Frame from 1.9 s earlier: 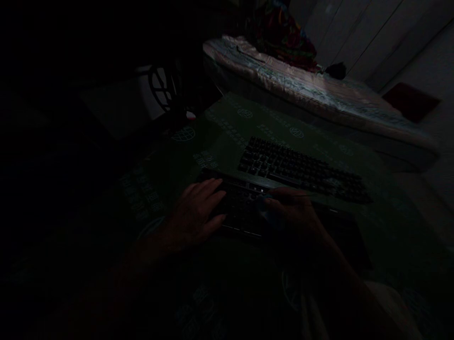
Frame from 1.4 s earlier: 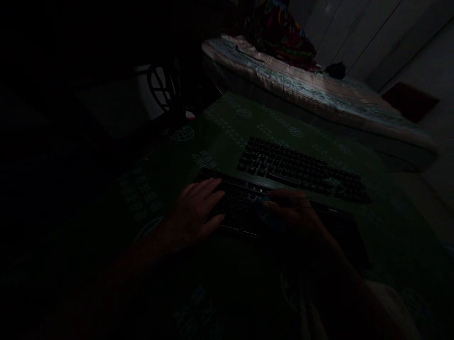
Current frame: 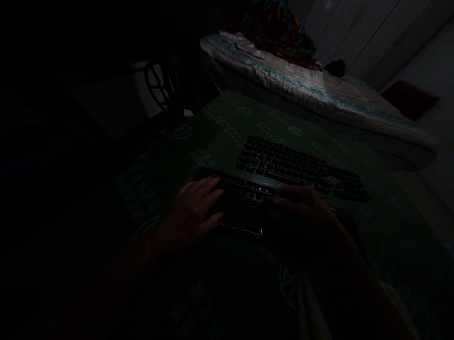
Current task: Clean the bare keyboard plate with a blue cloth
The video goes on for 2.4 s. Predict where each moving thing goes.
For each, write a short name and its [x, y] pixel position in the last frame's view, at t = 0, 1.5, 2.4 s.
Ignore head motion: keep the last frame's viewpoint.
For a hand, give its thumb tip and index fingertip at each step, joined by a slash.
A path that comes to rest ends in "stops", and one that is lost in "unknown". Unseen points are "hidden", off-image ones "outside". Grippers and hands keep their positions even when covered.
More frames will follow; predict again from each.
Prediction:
right hand: [273, 202]/[276, 203] [283, 196]/[285, 195] [283, 200]/[286, 196]

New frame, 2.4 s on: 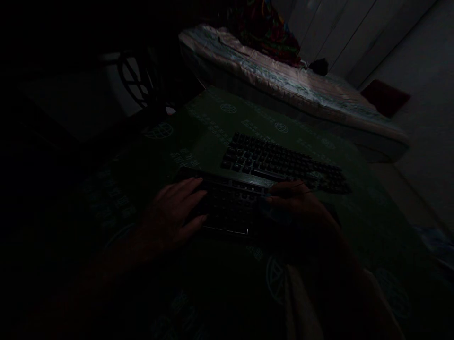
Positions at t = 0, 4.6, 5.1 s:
blue cloth: [275, 211] [299, 211] [303, 217]
right hand: [268, 199]/[271, 195] [291, 203]/[290, 200] [291, 206]/[292, 201]

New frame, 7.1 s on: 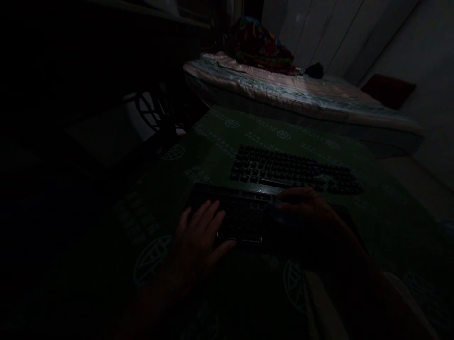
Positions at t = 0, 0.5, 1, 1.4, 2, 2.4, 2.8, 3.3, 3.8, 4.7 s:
blue cloth: [283, 214] [273, 216] [278, 225] [276, 225] [269, 224] [286, 221] [287, 223] [307, 206] [288, 230] [288, 225]
right hand: [274, 208]/[274, 208] [265, 207]/[267, 207] [268, 220]/[270, 219] [265, 217]/[267, 217] [263, 215]/[264, 215] [273, 214]/[274, 213] [275, 217]/[275, 213] [293, 195]/[294, 192] [280, 220]/[280, 216] [278, 214]/[280, 212]

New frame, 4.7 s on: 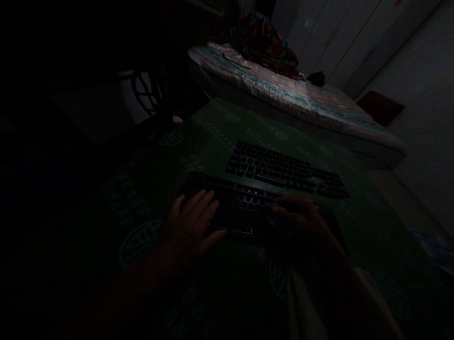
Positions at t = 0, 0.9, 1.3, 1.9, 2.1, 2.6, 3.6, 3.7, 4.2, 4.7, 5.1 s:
blue cloth: [278, 220] [287, 224] [288, 220] [300, 222] [291, 226] [300, 224] [302, 224] [298, 226] [280, 221] [277, 223] [272, 222]
right hand: [270, 209]/[272, 208] [283, 211]/[285, 207] [282, 208]/[284, 205] [287, 209]/[289, 207] [284, 213]/[285, 208] [290, 213]/[290, 210] [293, 212]/[295, 210] [293, 214]/[294, 212] [276, 209]/[276, 207] [271, 209]/[272, 208] [268, 209]/[268, 210]

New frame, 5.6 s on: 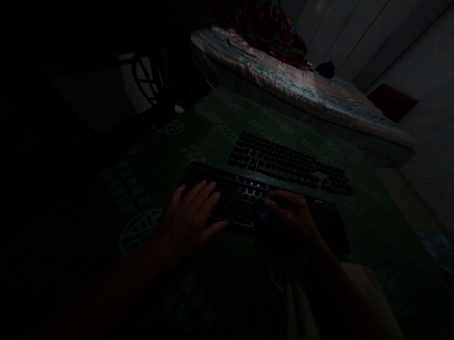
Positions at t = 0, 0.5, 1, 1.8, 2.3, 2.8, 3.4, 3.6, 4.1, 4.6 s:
blue cloth: [270, 216] [267, 219] [265, 221] [257, 220] [251, 230] [281, 213] [261, 229] [262, 230] [267, 229] [272, 229]
right hand: [264, 201]/[265, 202] [258, 205]/[258, 206] [257, 207]/[259, 209] [249, 204]/[249, 207] [243, 215]/[245, 218] [273, 198]/[274, 199] [252, 217]/[253, 214] [253, 219]/[254, 218] [255, 216]/[256, 216] [263, 216]/[264, 214]

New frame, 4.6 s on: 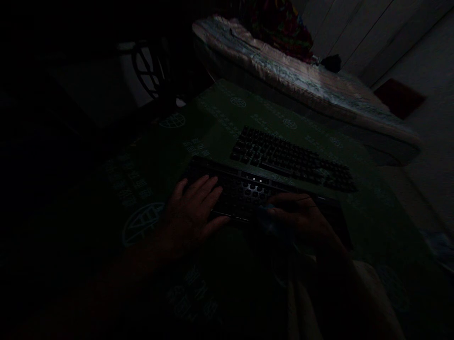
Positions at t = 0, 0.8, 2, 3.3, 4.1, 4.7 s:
blue cloth: [274, 224] [272, 224] [285, 222] [286, 225] [285, 217] [298, 214]
right hand: [266, 211]/[266, 210] [264, 211]/[262, 214] [277, 209]/[278, 206] [279, 213]/[278, 211] [278, 200]/[277, 204] [292, 198]/[292, 196]

